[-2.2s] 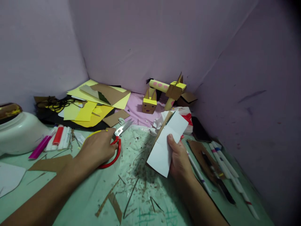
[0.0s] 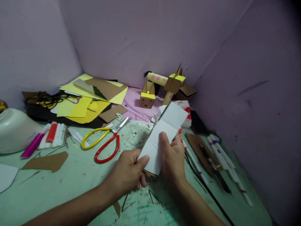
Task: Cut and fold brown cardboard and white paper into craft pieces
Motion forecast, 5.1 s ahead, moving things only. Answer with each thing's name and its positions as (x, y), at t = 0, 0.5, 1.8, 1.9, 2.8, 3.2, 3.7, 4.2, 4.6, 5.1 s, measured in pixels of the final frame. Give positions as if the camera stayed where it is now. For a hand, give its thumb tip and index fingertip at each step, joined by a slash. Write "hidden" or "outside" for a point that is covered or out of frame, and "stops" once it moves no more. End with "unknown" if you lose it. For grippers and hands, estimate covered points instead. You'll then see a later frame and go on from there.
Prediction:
creased white paper strip: (161, 138) (148, 127) (161, 145) (164, 146) (168, 145) (170, 140) (125, 149) (165, 169) (161, 156) (157, 155)
brown cardboard strip: (154, 133) hidden (158, 131) (159, 133) (158, 137) (161, 148) (166, 166) (150, 174) (147, 162) (145, 171)
left hand: (152, 157)/(148, 168) (147, 144)/(142, 150) (153, 160)/(149, 169) (154, 162)/(149, 172) (148, 155)/(140, 146) (160, 156)/(150, 148) (122, 97)/(116, 106) (157, 130)/(151, 116) (164, 161)/(171, 169) (160, 155)/(166, 163)
right hand: (163, 131)/(164, 129) (152, 138)/(147, 150) (174, 124)/(168, 125) (177, 124)/(170, 123) (187, 122)/(179, 120) (189, 126)/(178, 124) (180, 123)/(151, 133) (161, 137)/(152, 139) (162, 131)/(152, 129) (180, 121)/(181, 115)

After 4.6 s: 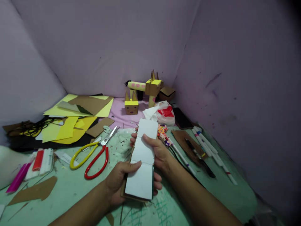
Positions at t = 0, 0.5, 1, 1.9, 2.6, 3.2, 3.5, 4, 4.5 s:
creased white paper strip: (143, 158) (141, 158) (140, 159) (139, 146) (131, 139) (129, 137) (131, 135) (133, 134) (132, 132)
brown cardboard strip: (130, 166) (130, 176) (133, 148) hidden hidden hidden hidden hidden hidden
left hand: (143, 162)/(154, 168) (141, 157)/(151, 164) (138, 155)/(153, 165) (140, 156)/(140, 161) (131, 146)/(131, 150) (134, 147)/(131, 145) (132, 146)/(131, 146) (127, 142)/(132, 151) (129, 147)/(128, 154)
right hand: (142, 134)/(134, 134) (156, 122)/(158, 116) (154, 125)/(152, 126) (138, 141)/(139, 138) (129, 145)/(132, 164) (131, 143)/(131, 156) (133, 143)/(131, 154) (134, 141)/(132, 148) (136, 140)/(131, 153)

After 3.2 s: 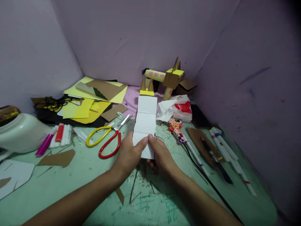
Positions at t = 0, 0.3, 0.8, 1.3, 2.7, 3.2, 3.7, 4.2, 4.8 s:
creased white paper strip: (145, 126) (147, 124) (150, 123) (149, 122) (116, 142) (115, 139) (127, 149) (127, 148) (125, 143)
left hand: (150, 137)/(146, 134) (148, 135)/(146, 135) (143, 131)/(147, 140) (144, 136)/(143, 142) (118, 115)/(121, 123) (119, 123)/(122, 127) unknown
right hand: (148, 132)/(145, 145) (150, 133)/(145, 143) (151, 131)/(146, 138) (152, 130)/(144, 142) unknown

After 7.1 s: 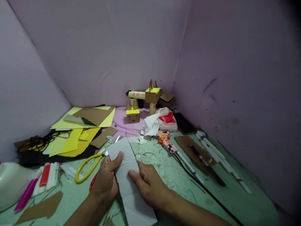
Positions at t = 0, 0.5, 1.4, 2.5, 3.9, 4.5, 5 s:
scissors with red and yellow handles: (97, 160) (97, 160) (97, 160) (97, 160) (103, 162) (108, 175) (116, 174)
creased white paper strip: (130, 182) (128, 182) (125, 176) (151, 147) (152, 186) (154, 181) (147, 174)
brown cardboard strip: hidden hidden hidden (148, 134) (133, 165) (138, 162) hidden
left hand: (130, 153)/(124, 143) (127, 151)/(123, 144) (121, 149)/(120, 144) (130, 163)/(127, 173) (95, 178)/(103, 161) (109, 175)/(117, 160) (102, 185)/(118, 157)
right hand: (129, 170)/(126, 176) (127, 171)/(125, 175) (123, 192)/(124, 188) unknown

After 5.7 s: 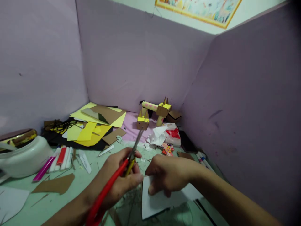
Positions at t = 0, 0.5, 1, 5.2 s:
scissors with red and yellow handles: (126, 164) (122, 164) (117, 160) hidden
creased white paper strip: (168, 197) (153, 171) (149, 151) (149, 163)
left hand: (141, 174)/(140, 159) (135, 170)/(130, 157) (134, 160)/(123, 152) unknown
right hand: (151, 195)/(160, 192) (139, 171)/(136, 164) (148, 154)/(142, 158) (145, 170)/(145, 166)

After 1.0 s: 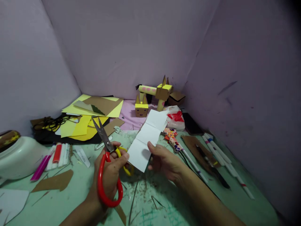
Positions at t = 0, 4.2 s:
creased white paper strip: (147, 139) (149, 151)
right hand: (146, 144)/(140, 148) (145, 160)/(145, 155)

